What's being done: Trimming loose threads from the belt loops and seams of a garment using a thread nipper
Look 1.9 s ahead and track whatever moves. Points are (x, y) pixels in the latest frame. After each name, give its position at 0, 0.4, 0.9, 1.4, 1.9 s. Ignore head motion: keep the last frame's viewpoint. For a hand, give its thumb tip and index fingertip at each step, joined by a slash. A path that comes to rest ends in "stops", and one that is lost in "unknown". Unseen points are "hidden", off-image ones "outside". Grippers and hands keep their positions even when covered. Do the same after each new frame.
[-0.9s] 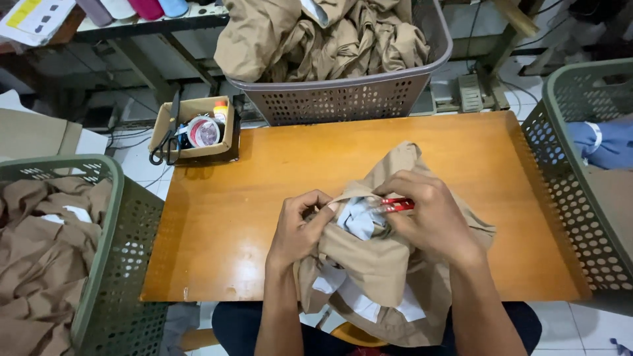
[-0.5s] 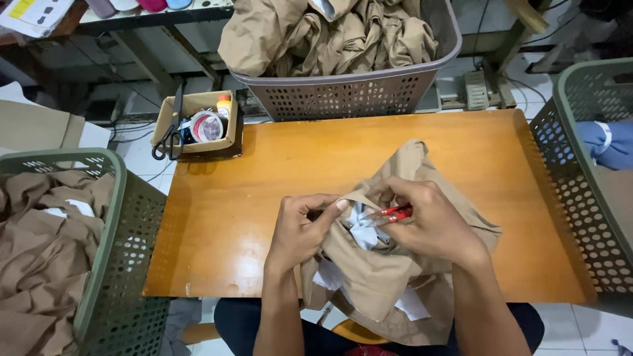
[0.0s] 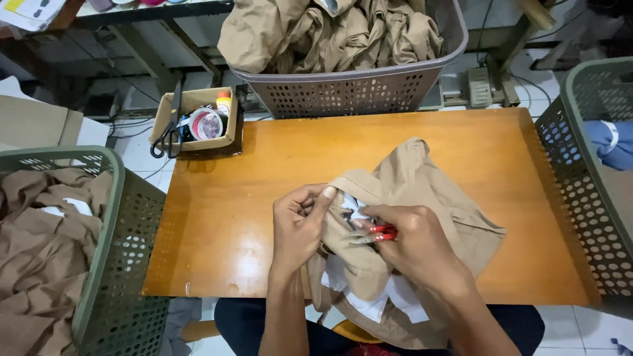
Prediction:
red thread nipper: (376, 233) (381, 226) (383, 224) (381, 227) (396, 221)
left hand: (329, 189)/(339, 186) (326, 190)/(332, 187) (327, 192)/(331, 189) (339, 190)/(344, 188) (338, 193)/(330, 173)
right hand: (364, 228)/(360, 214) (359, 225)/(361, 207) (364, 223)/(362, 212) (356, 213)/(352, 205) (367, 202)/(364, 205)

